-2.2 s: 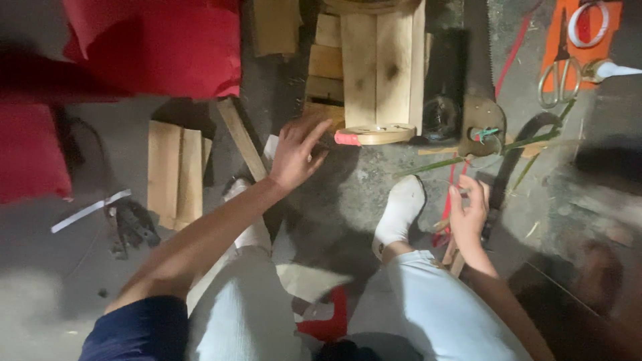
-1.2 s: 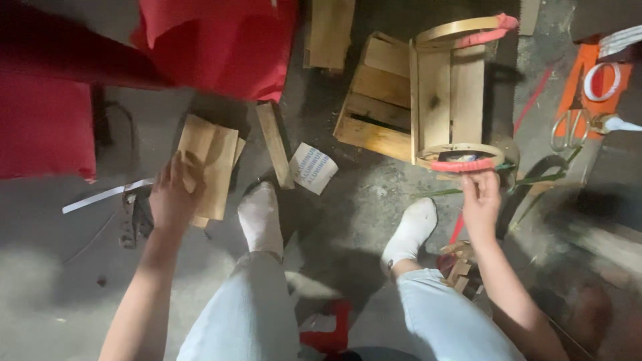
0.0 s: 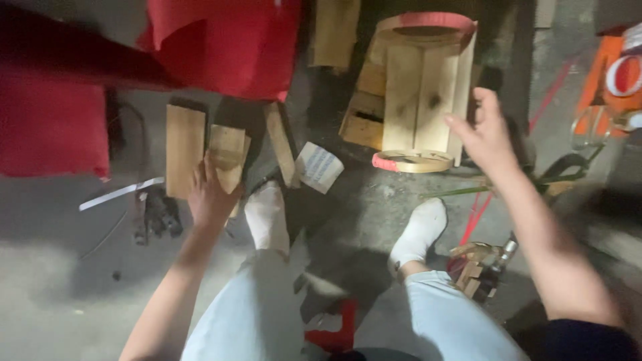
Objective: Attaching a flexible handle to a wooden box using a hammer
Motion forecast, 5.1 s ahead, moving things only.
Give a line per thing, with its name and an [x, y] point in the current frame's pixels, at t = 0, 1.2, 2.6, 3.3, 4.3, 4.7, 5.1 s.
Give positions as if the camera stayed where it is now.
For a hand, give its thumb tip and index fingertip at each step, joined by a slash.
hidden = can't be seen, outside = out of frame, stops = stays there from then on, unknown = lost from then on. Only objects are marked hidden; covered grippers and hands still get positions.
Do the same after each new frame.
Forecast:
wooden slat box with hoop handles: [426, 92] [438, 93] [375, 104] [360, 106] [341, 111] [355, 113] [334, 118]
pale wooden slat: [227, 158] [379, 93] [379, 96] [379, 95] [375, 98] stops
left hand: [243, 185]/[207, 153] [372, 97]/[363, 71] [376, 105]/[375, 81] [378, 101]/[373, 72] [374, 104]/[372, 83] [372, 108]/[368, 82] [376, 106]/[367, 82]
right hand: [449, 119]/[475, 92] [462, 114]/[484, 89] [480, 114]/[486, 92] [477, 114]/[490, 94] [467, 115]/[478, 88] [465, 114]/[477, 87] [461, 116]/[477, 87]

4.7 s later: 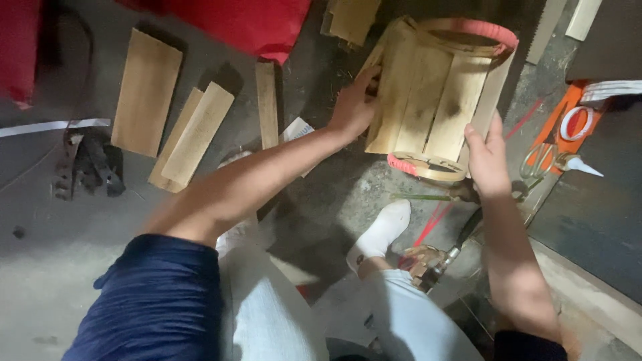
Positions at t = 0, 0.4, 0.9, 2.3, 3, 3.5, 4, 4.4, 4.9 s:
wooden slat box with hoop handles: [453, 100] [453, 100] [455, 98] [456, 101] [456, 98] [451, 99] [446, 98] [444, 97] [440, 95]
pale wooden slat: [389, 90] [389, 90] [388, 90] [404, 81] [403, 81] [403, 81] [401, 80] stops
left hand: [380, 98]/[382, 70] [387, 98]/[383, 69] [390, 98]/[382, 58] [391, 140]/[399, 134] [392, 150]/[404, 144] [393, 146]/[397, 143] [385, 147]/[397, 141] [386, 151]/[391, 143] [380, 149]/[390, 141]
right hand: [470, 127]/[485, 104] [469, 128]/[488, 103] [467, 124]/[495, 106] [483, 134]/[507, 102] [478, 132]/[509, 97] [473, 124]/[503, 97] [467, 128]/[497, 97] [462, 128]/[492, 95] [461, 125]/[492, 94]

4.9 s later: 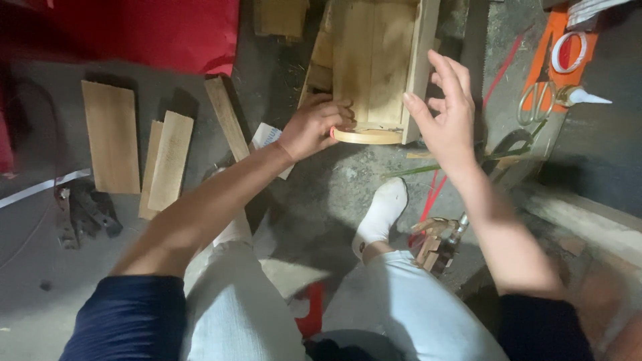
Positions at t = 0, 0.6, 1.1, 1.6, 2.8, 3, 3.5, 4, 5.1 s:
right hand: [408, 96]/[430, 55] [408, 102]/[440, 55] [404, 108]/[436, 58] [406, 111]/[435, 63] [455, 118]/[458, 116] [442, 128]/[442, 123] [437, 127]/[436, 123] [442, 133]/[439, 130] [442, 134]/[444, 131]

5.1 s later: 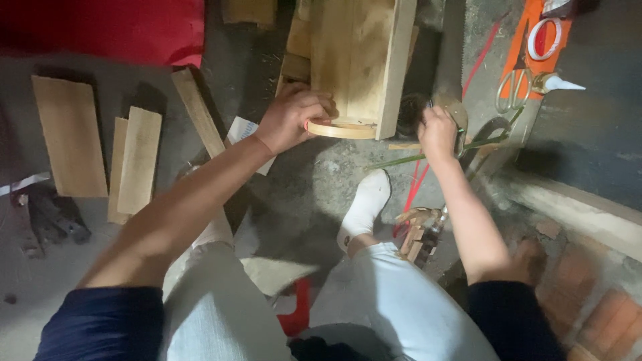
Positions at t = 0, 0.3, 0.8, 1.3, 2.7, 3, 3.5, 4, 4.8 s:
wooden slat box with hoop handles: [361, 63] [363, 63] [365, 62] [367, 63] [366, 63] [363, 64] [361, 64] [359, 65] [354, 75]
pale wooden slat: [324, 55] [324, 55] [327, 56] [327, 57] [329, 58] [328, 60] [330, 59] [331, 61] [330, 69]
left hand: [335, 126]/[326, 120] [334, 128]/[328, 120] [335, 126]/[326, 119] [332, 126]/[324, 118] [316, 131]/[297, 113] [325, 157]/[327, 139] [334, 145]/[323, 89] [328, 154]/[330, 136] [332, 123]/[328, 124]
right hand: [423, 124]/[425, 121] [429, 119]/[434, 113] [351, 144]/[348, 139] [351, 126]/[344, 118] [340, 124]/[341, 116] [341, 123]/[340, 116] stops

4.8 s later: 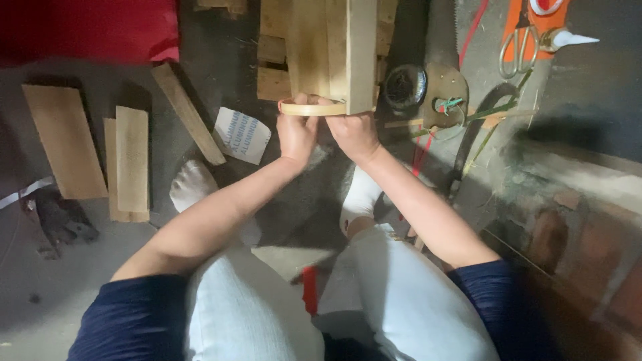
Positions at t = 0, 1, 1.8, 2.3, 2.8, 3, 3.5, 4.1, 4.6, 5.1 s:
wooden slat box with hoop handles: [333, 52] [333, 45] [339, 45] [343, 47] stops
claw hammer with wooden handle: hidden [429, 207] [365, 175] [347, 132] [344, 124] [344, 125] [340, 122] [340, 125] [340, 116] [338, 118]
right hand: [322, 99]/[322, 97] [416, 205]/[426, 209] [371, 184]/[369, 160] [348, 148]/[349, 124] [349, 138]/[354, 118] [349, 141]/[353, 117] [345, 138]/[352, 117] [349, 140]/[353, 118] [348, 132]/[357, 122] [346, 132]/[358, 124]

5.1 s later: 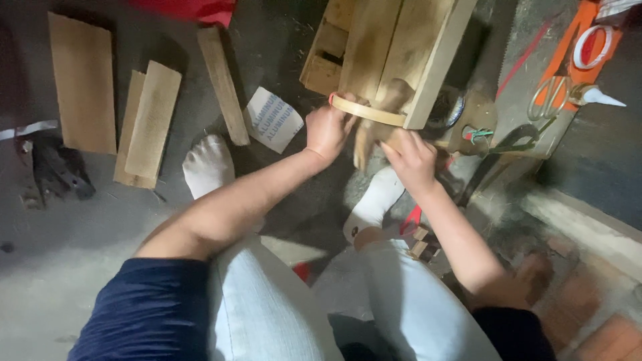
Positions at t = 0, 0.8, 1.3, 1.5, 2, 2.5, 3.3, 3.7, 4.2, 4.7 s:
wooden slat box with hoop handles: [403, 57] [405, 56] [407, 55] [403, 55] [405, 58] [402, 54] [441, 61] [437, 64] [438, 65] [443, 62]
pale wooden slat: [369, 49] [370, 48] [372, 48] [369, 48] [371, 50] [366, 46] [382, 52] [381, 53] [382, 58] [387, 54]
claw hammer with wooden handle: [383, 128] [383, 150] [378, 128] [378, 130] [376, 130] [375, 137] [429, 210] [424, 244] stops
left hand: [360, 112]/[353, 105] [355, 112]/[344, 122] [350, 115]/[344, 120] [352, 120]/[345, 120] [350, 116]/[343, 118] [352, 114]/[342, 120] [359, 133]/[364, 115] [361, 123]/[354, 94] [368, 122]/[373, 119] [391, 124]/[369, 75]
right hand: [381, 142]/[395, 137] [378, 161]/[391, 144] [374, 143]/[388, 126] [374, 146]/[388, 128] [370, 144]/[383, 132] [367, 151]/[380, 134] [422, 209]/[429, 208] [409, 166]/[413, 154] [389, 114]/[388, 96] [389, 143]/[391, 140]

